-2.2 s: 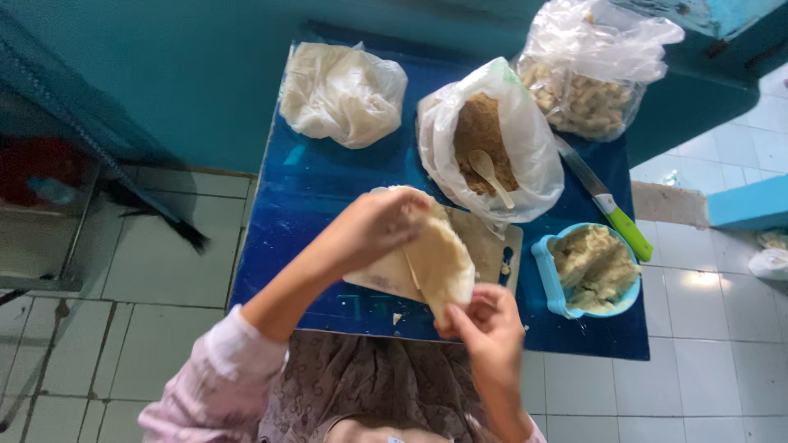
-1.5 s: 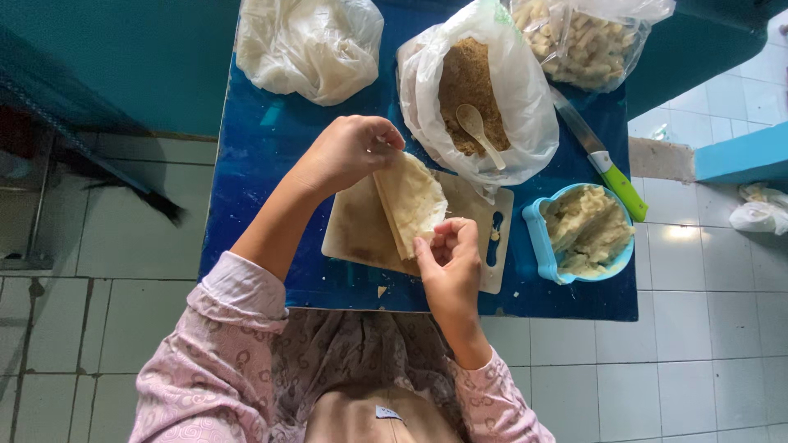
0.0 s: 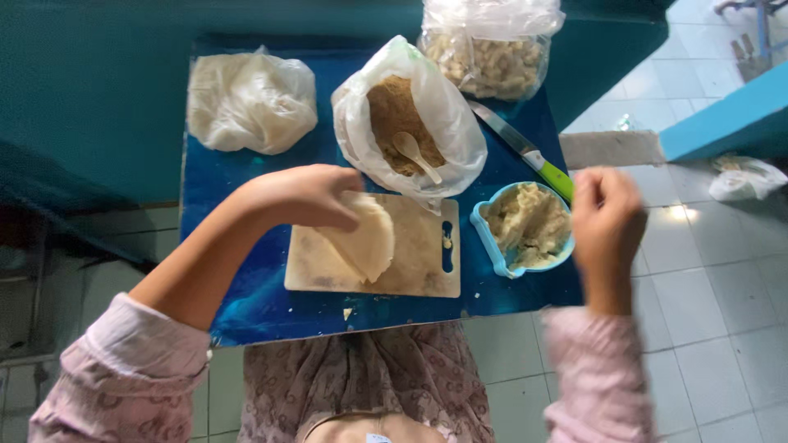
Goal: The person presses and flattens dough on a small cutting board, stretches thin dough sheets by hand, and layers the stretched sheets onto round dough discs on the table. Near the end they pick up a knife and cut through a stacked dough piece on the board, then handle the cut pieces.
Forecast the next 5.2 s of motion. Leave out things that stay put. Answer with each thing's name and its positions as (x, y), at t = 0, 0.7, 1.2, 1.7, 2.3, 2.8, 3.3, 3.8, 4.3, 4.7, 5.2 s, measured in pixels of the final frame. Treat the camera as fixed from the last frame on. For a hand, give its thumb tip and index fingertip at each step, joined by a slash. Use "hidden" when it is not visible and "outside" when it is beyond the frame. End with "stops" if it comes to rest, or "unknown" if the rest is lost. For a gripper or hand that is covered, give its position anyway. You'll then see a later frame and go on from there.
green-handled knife: (531, 155) (581, 172) (395, 282) (365, 259) (364, 261) (346, 224) (359, 253) (370, 273) (362, 253) (379, 293) (422, 360)
left hand: (350, 227)/(358, 197) (339, 247)/(325, 212) (311, 258)/(298, 231) (278, 260)/(276, 240) (347, 242)/(336, 210) (351, 243)/(336, 213) (349, 244)/(335, 213) (350, 243)/(334, 213) (349, 242)/(333, 212) (349, 245)/(332, 212) (337, 246)/(321, 222)
right hand: (575, 183)/(574, 185) (592, 202)/(599, 187) (407, 325)/(409, 271) (376, 325)/(376, 271) (376, 323)/(375, 269) (367, 292)/(364, 241) (376, 311)/(371, 257) (377, 318)/(375, 266) (374, 309)/(370, 258) (395, 351)/(392, 299) (441, 413)/(436, 352)

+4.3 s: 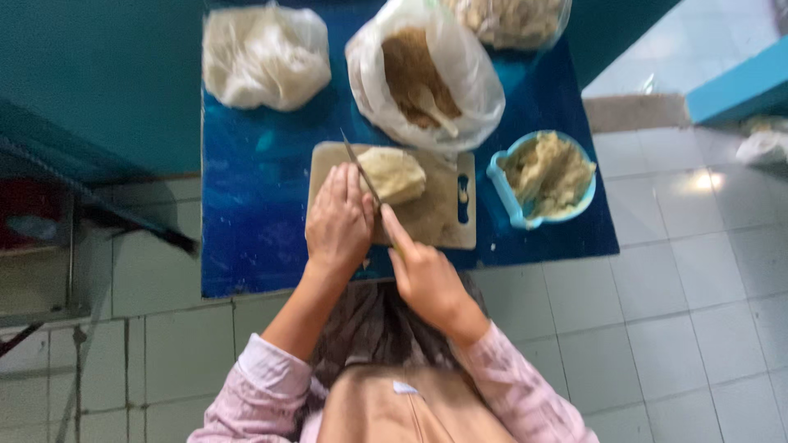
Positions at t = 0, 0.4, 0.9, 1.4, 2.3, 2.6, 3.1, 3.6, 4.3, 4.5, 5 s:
green-handled knife: (379, 203) (397, 242) (439, 303) (599, 138) (547, 104) stops
cut dough stack piece: hidden hidden (350, 199) (350, 202) (246, 139) (238, 146) (240, 144) (242, 142) (239, 139) (249, 140) (248, 145)
cut dough stack piece: hidden hidden (396, 176) (396, 176) (378, 177) (357, 143) (250, 133) (272, 121) (280, 129) (288, 120) (262, 133)
left hand: (367, 194)/(350, 165) (367, 197)/(349, 165) (355, 200)/(337, 177) (359, 204)/(353, 173) (275, 149)/(262, 132) (301, 167)/(305, 166) (238, 149)/(224, 136) (261, 148)/(228, 130) (264, 148)/(249, 131) (248, 149)/(232, 131) (242, 150)/(273, 141)
right hand: (393, 257)/(388, 207) (413, 297)/(410, 247) (458, 352)/(453, 296) (618, 165)/(620, 129) (380, 201)/(377, 160) (359, 156)/(352, 128) (269, 150)/(252, 120) (287, 130)/(269, 103) (294, 127)/(289, 128) (304, 108)/(298, 109) (286, 158)/(279, 155)

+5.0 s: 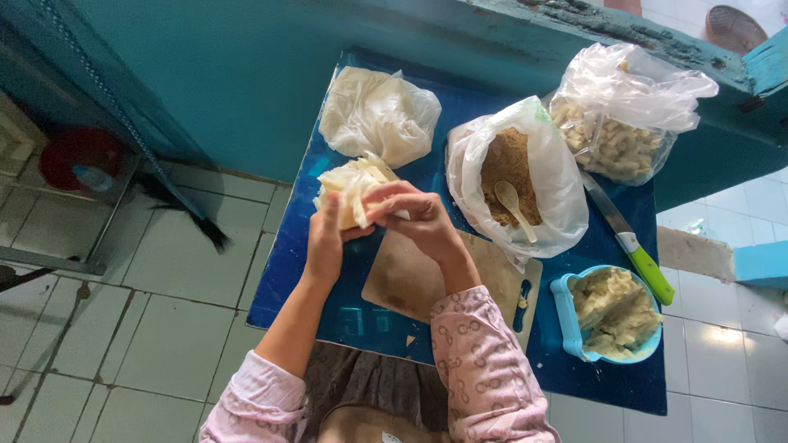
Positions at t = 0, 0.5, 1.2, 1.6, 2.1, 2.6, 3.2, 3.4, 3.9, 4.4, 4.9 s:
cut dough stack piece: (342, 193) (341, 193) (345, 195) (361, 181) (349, 189) stops
small square dough sheet: hidden hidden (390, 195) (401, 183) (374, 215) (407, 250) (454, 262) (443, 278) stops
thin pale dough sheet: hidden hidden hidden hidden hidden (395, 254) (362, 257) (371, 263) (435, 302) (422, 308) (446, 322)
left hand: (338, 198)/(365, 196) (355, 208)/(365, 189) (333, 196)/(330, 188) (356, 167)/(347, 143) (357, 213)/(373, 210) (389, 259)/(396, 242) (345, 251)/(350, 246) (363, 261)/(362, 253) (422, 307)/(426, 289) (378, 275)/(383, 267) (362, 291)/(371, 244)
right hand: (379, 221)/(373, 216) (380, 200)/(382, 197) (413, 185)/(413, 184) (420, 187)/(425, 168) (391, 230)/(385, 219) (433, 254)/(428, 243) (454, 282)/(459, 264) (454, 303)/(454, 284) (454, 313)/(453, 308) (447, 326)/(442, 317) (451, 322)/(445, 315)

